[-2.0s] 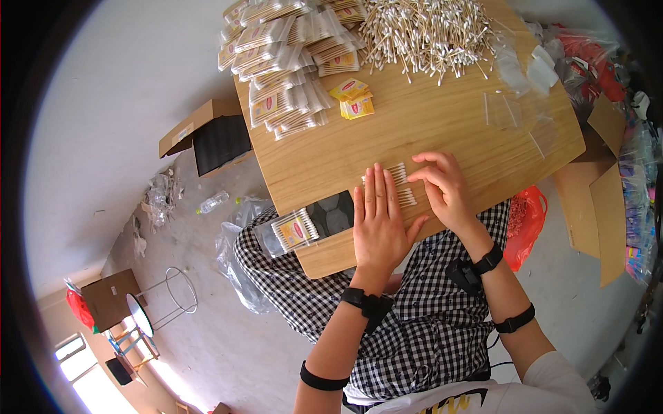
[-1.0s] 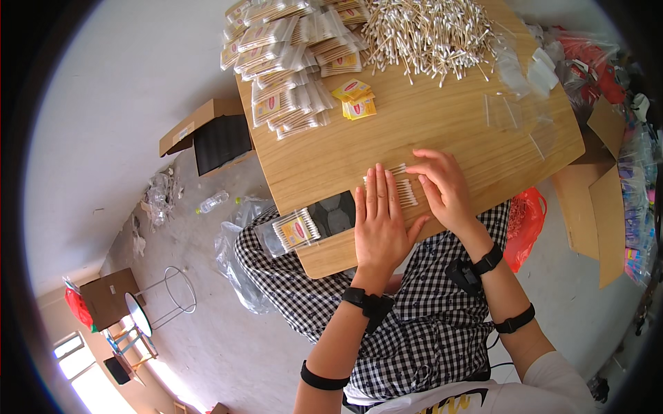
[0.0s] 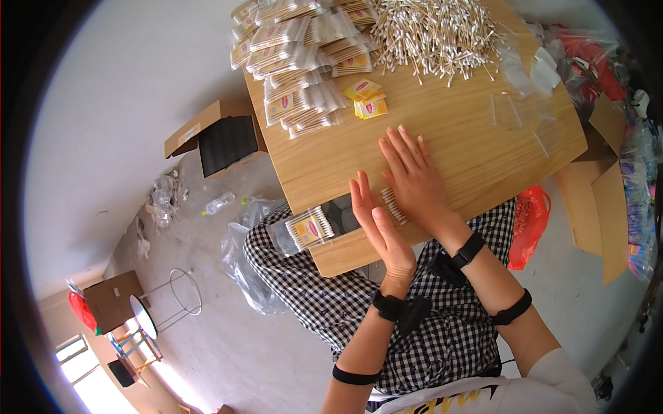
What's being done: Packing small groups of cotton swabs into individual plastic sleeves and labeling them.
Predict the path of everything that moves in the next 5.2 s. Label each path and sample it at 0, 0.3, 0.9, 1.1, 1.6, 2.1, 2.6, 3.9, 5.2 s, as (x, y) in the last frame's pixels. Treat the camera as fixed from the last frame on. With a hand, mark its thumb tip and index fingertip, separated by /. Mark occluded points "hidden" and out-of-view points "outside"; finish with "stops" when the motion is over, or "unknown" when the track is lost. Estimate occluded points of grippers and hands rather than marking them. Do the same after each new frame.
bunch of cotton swabs: (404, 201) (406, 202) (407, 199) (406, 198) (371, 202) (358, 205) (358, 207) (338, 216) (321, 220)
clear plastic sleeve with yellow label: (302, 231) (302, 231) (302, 231) (302, 231) (302, 231) (302, 231) (311, 226) (317, 226) (312, 223)
left hand: (373, 207)/(351, 180) (377, 208)/(360, 183) (381, 227)/(404, 247) (334, 234)/(357, 240) (311, 218)/(301, 194) (331, 212)/(330, 181) (290, 199)/(294, 207) (295, 193)/(306, 210) (300, 208)/(294, 211)
right hand: (384, 173)/(385, 141) (396, 176)/(385, 144) (405, 174)/(386, 140) (403, 173)/(386, 140) (365, 176)/(348, 146) (350, 183)/(341, 152) (358, 178)/(339, 149) (335, 186)/(317, 160) (328, 198)/(326, 165)

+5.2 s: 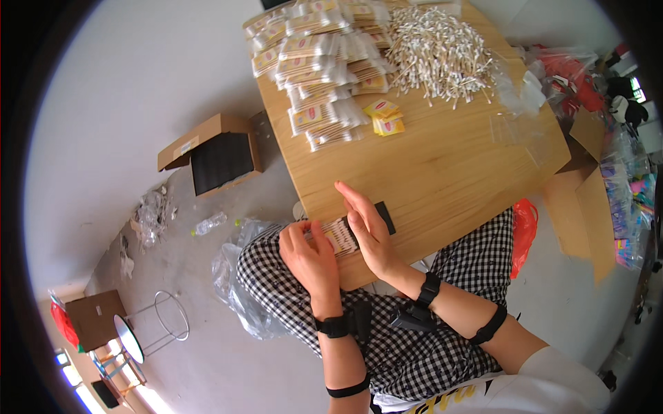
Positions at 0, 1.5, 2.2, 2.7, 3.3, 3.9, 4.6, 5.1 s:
bunch of cotton swabs: hidden (433, 172) (427, 175) (428, 173) (422, 187) (421, 197) (423, 192) (424, 191)
left hand: (315, 224)/(308, 227) (334, 262)/(319, 216) (416, 214)/(394, 175) (399, 188)/(399, 185) (412, 190)/(414, 183) (414, 208)/(420, 196) (419, 201)/(420, 180) (420, 202)/(425, 179)
right hand: (352, 211)/(346, 181) (447, 190)/(453, 177) (436, 188)/(441, 174) (448, 185)/(452, 179) (428, 204)/(429, 192) (427, 162)/(431, 153) (434, 183)/(431, 176) (486, 182)/(488, 179)

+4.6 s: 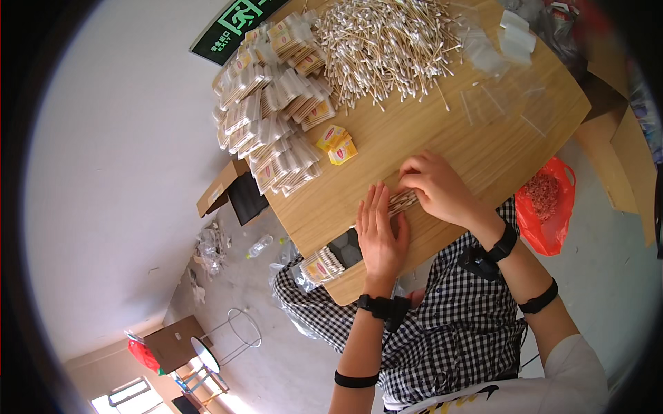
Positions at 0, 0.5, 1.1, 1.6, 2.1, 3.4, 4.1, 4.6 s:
left hand: (396, 212)/(388, 193) (399, 212)/(395, 189) (425, 220)/(389, 188) (436, 222)/(389, 190) (421, 214)/(381, 179) (445, 222)/(394, 191) (440, 221)/(390, 193) (446, 259)/(402, 221)
right hand: (411, 188)/(403, 184) (474, 171)/(473, 168) (438, 170)/(431, 169) (433, 174)/(427, 173) (429, 186)/(419, 175) (426, 180)/(414, 163) (554, 187)/(552, 184) (485, 200)/(480, 187)

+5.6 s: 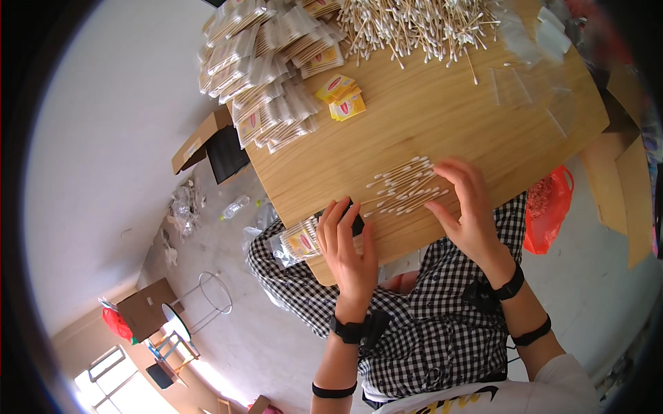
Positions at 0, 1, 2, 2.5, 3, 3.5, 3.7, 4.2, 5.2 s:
left hand: (367, 224)/(358, 207) (361, 237)/(357, 234) (428, 210)/(392, 169) (359, 211)/(330, 176) (360, 203)/(337, 165) (365, 193)/(347, 147) (371, 216)/(346, 165) (389, 216)/(357, 165) unknown
right hand: (431, 201)/(437, 166) (388, 168)/(394, 130) (481, 146)/(480, 114) (459, 157)/(446, 121) (458, 160)/(443, 124) (449, 150)/(424, 119) (468, 162)/(442, 127) (461, 178)/(435, 137) (453, 190)/(451, 202)

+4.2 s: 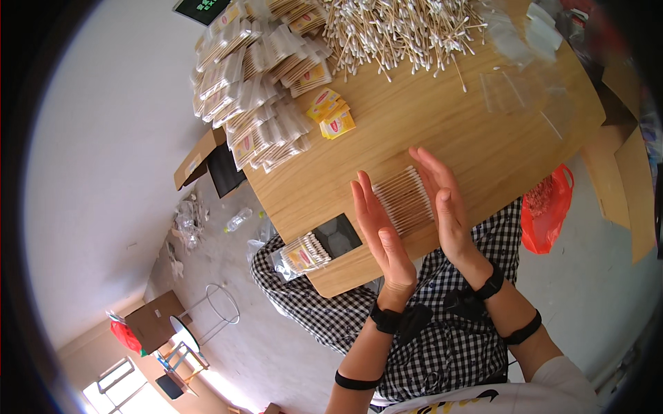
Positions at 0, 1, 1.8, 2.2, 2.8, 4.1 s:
right hand: (449, 191)/(425, 150) (445, 200)/(444, 211) (449, 193)/(440, 199) (449, 192)/(439, 195) (447, 190)/(434, 189) (440, 178)/(431, 181)

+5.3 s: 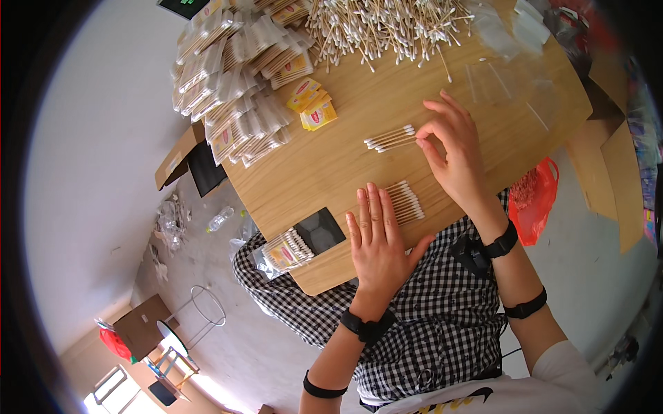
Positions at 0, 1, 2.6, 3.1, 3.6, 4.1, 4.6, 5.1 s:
clear plastic sleeve with yellow label: (282, 254) (282, 254) (282, 254) (282, 254) (306, 237) (308, 240) (311, 238) hidden
bunch of cotton swabs: (399, 206) (395, 207) (382, 214) (361, 219) (342, 217) (327, 226) (313, 235) hidden
right hand: (425, 137)/(427, 136) (434, 202)/(428, 207) (373, 190)/(355, 160) (345, 195)/(323, 167) (333, 191)/(307, 166) (321, 198)/(294, 172) (311, 206)/(282, 182) (273, 225)/(258, 199)

